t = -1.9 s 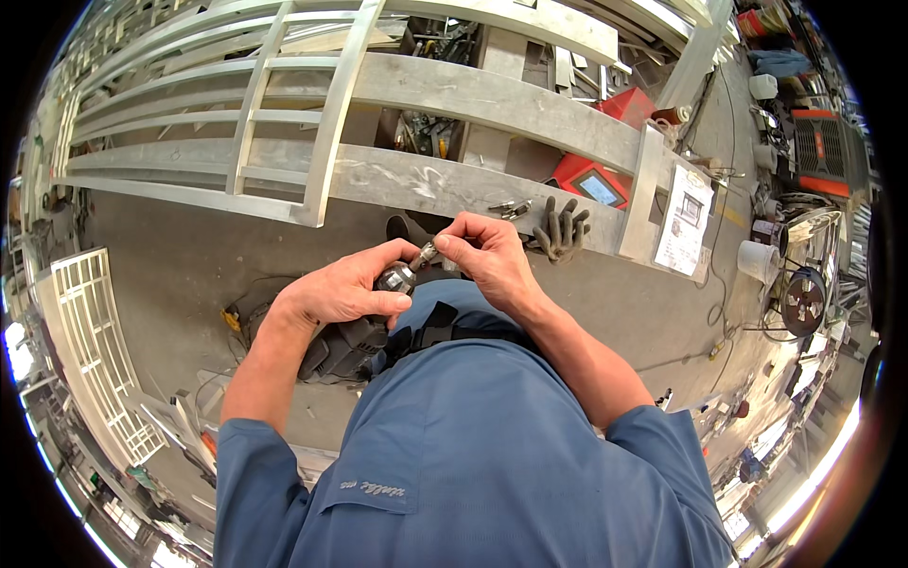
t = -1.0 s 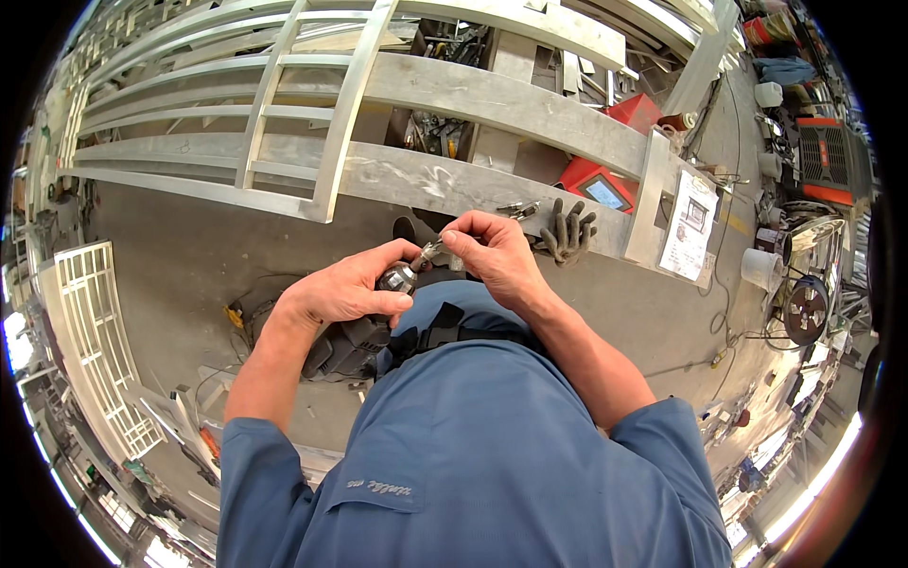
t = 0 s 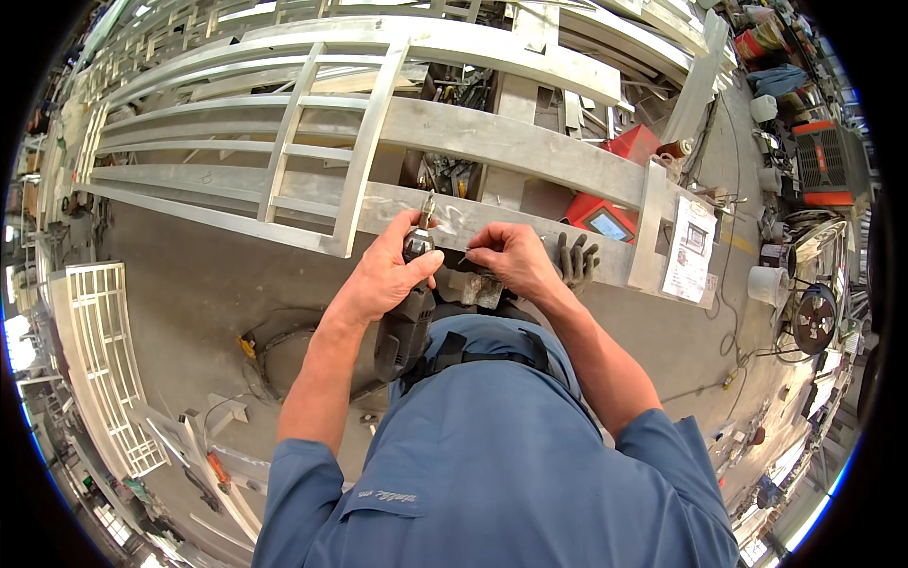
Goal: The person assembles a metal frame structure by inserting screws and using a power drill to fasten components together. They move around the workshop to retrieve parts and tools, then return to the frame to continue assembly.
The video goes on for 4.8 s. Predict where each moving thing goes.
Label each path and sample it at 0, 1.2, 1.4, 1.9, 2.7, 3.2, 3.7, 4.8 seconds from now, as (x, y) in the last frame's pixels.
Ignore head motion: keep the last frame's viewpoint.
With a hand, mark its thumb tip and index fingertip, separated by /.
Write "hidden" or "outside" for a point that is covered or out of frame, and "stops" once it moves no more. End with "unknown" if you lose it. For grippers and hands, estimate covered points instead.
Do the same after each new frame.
dark corded power drill: (409, 301) (409, 310) (409, 310) (412, 299) (423, 291) (418, 283) (413, 293) (428, 290)
small hex key: (464, 258) (441, 229) (441, 229) (442, 221) (459, 231) (443, 236) (435, 227) (446, 200)
left hand: (444, 254)/(437, 228) (441, 264)/(439, 233) (445, 262)/(438, 229) (446, 252)/(444, 222) (449, 263)/(447, 206) (442, 251)/(437, 205) (434, 258)/(436, 214) (453, 246)/(448, 228)
right hand: (474, 251)/(472, 246) (449, 237)/(451, 232) (450, 239)/(452, 232) (457, 225)/(457, 219) (463, 214)/(463, 211) (456, 248)/(446, 229) (434, 238)/(440, 217) (442, 203)/(453, 201)

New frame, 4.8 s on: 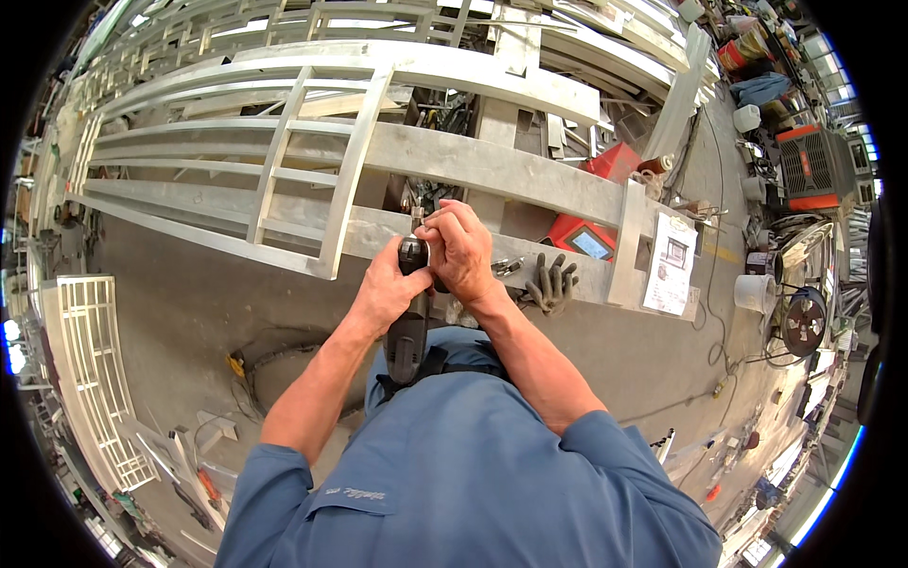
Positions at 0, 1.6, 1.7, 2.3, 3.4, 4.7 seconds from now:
dark corded power drill: (409, 312) (405, 316) (406, 316) (388, 313) (395, 216) (395, 188)
bunch of metal drill bits: (506, 267) (506, 267) (506, 267) (506, 267) (506, 267) (505, 288)
small hex key: (424, 227) (419, 228) (420, 228) (417, 244) (513, 307) hidden
left hand: (431, 270)/(427, 253) (426, 271)/(423, 257) (426, 271)/(423, 257) (418, 280)/(412, 267) (419, 171)/(388, 164) (492, 296)/(490, 293)
right hand: (420, 229)/(431, 228) (425, 220)/(426, 222) (427, 219)/(427, 221) (424, 236)/(418, 241) (516, 306)/(512, 307) (481, 300)/(490, 297)

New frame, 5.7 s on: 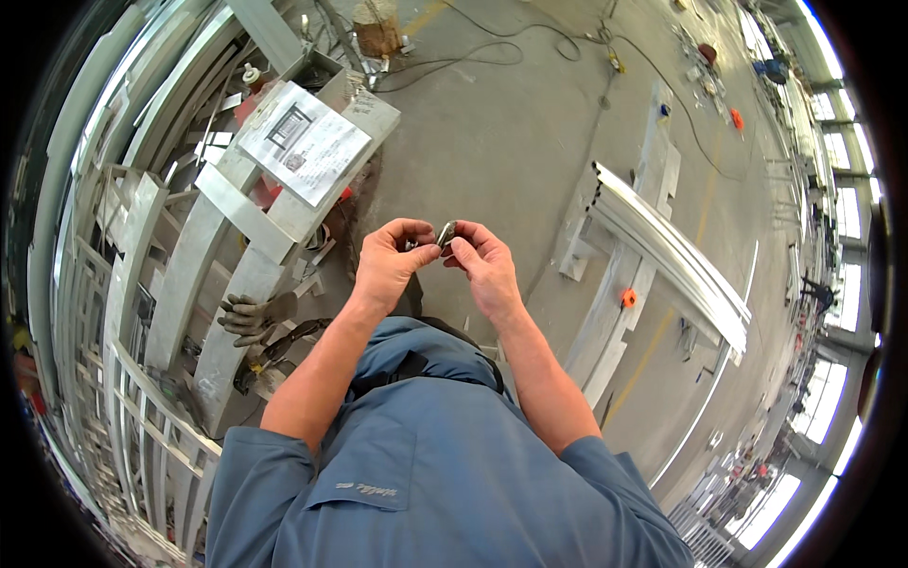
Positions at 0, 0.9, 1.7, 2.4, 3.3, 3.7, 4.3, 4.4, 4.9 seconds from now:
bunch of metal drill bits: (440, 239) (297, 151) outside outside outside outside outside outside hidden
left hand: (435, 247)/(431, 231) (306, 152)/(307, 144) outside outside outside outside outside outside outside
right hand: (454, 240)/(446, 227) (359, 96)/(368, 90) outside outside outside outside outside outside outside

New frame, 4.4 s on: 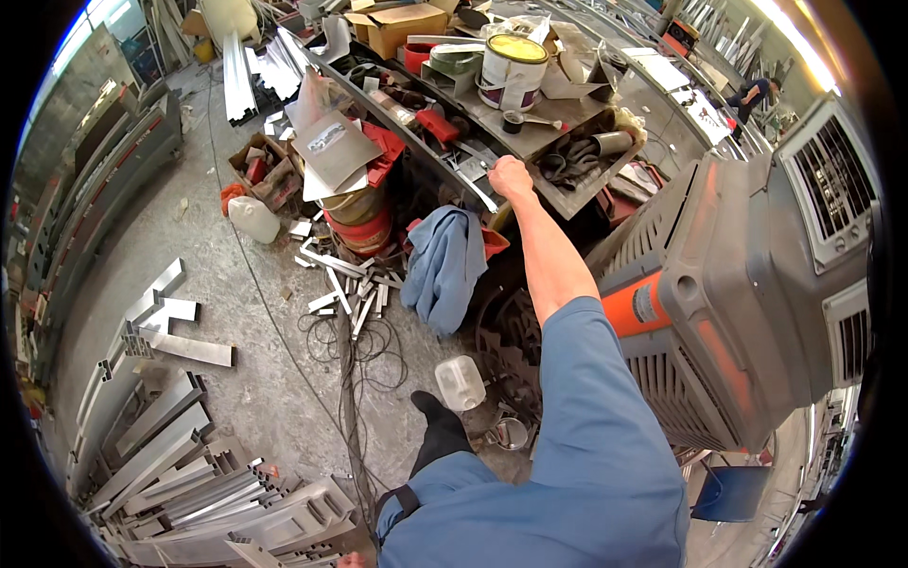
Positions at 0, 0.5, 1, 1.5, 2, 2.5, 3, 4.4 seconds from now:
left hand: (355, 549)/(353, 551) (386, 547)/(388, 552) (523, 560)/(527, 555) (565, 546)/(568, 539) outside outside outside unknown
right hand: (494, 170)/(499, 170) (391, 287)/(393, 291) (362, 521)/(350, 515) outside outside outside outside outside

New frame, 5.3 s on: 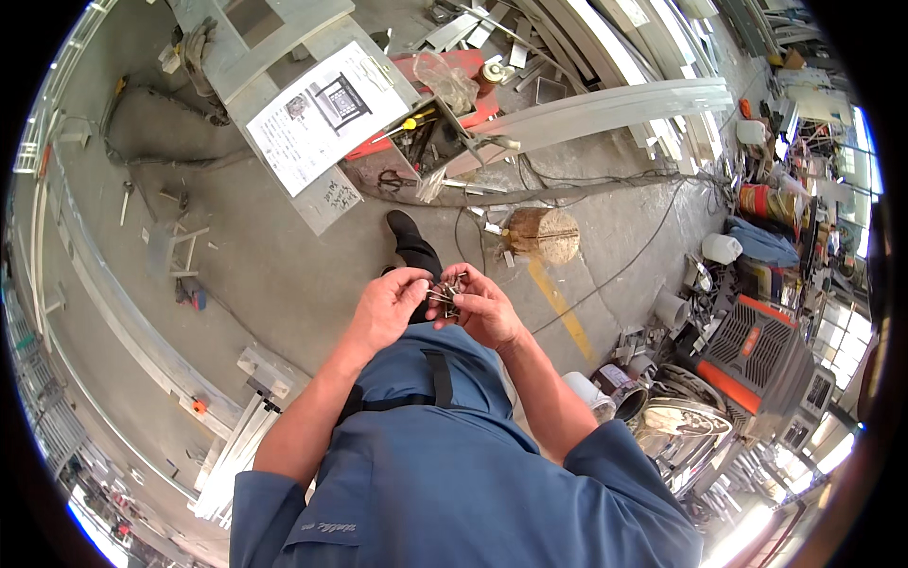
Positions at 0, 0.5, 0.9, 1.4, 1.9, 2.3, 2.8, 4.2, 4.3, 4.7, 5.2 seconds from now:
ring of hex keys: (444, 297) (521, 355) (634, 369) (711, 355) (764, 304) (775, 271) (789, 234) hidden hidden hidden hidden
left hand: (423, 283)/(425, 278) (514, 329)/(506, 332) (645, 344)/(639, 341) (710, 351)/(720, 343) (765, 302)/(766, 300) (777, 268)/(776, 266) (791, 230)/(790, 228) (764, 229)/(759, 226) (753, 237)/(747, 236) (725, 310)/(720, 313) (710, 320)/(707, 321)
right hand: (456, 296)/(443, 276) (546, 352)/(525, 333) (648, 369)/(636, 353) (715, 357)/(710, 344) (765, 309)/(762, 303) (774, 272)/(773, 267) (790, 231)/(786, 228) (773, 235)/(772, 232) (763, 228)/(760, 225) (747, 204)/(742, 202) (716, 201)/(713, 199)

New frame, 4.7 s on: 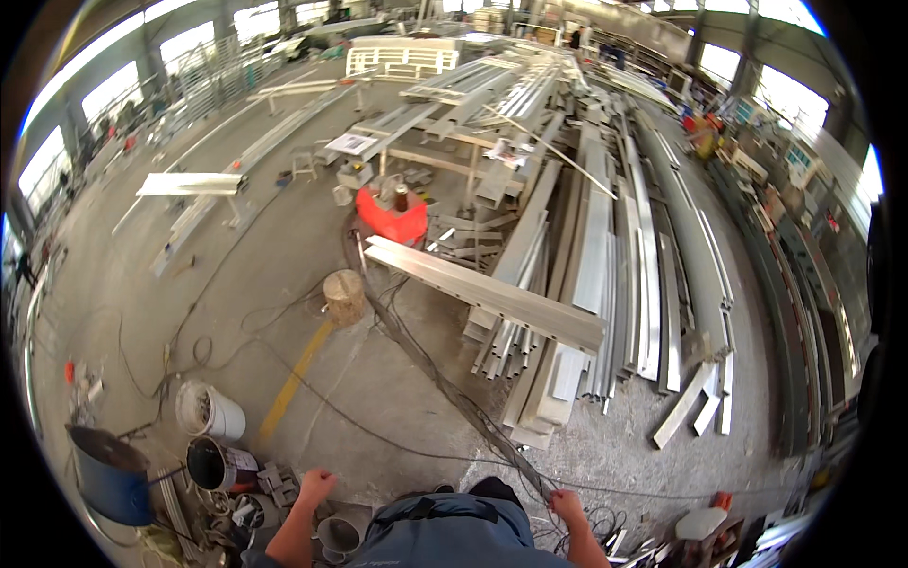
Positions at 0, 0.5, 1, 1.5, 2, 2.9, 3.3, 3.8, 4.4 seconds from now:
pair of gray work gloves: hidden hidden hidden (372, 113) (372, 113) (372, 113) (377, 117) (334, 76) (327, 71)
left hand: (334, 477)/(331, 479) (322, 491)/(321, 495) (268, 419)/(270, 423) (201, 281)/(202, 285) (231, 229)/(232, 232) (261, 148)/(261, 150) (283, 134)/(281, 138) (334, 84)/(336, 87) (330, 80)/(334, 84)
right hand: (551, 497)/(547, 494) (479, 413)/(481, 416) (356, 275)/(358, 276) (330, 260)/(330, 264) (313, 174)/(315, 176) (372, 130)/(384, 130) (380, 129)/(387, 131) (337, 86)/(345, 85) (328, 81)/(332, 76)

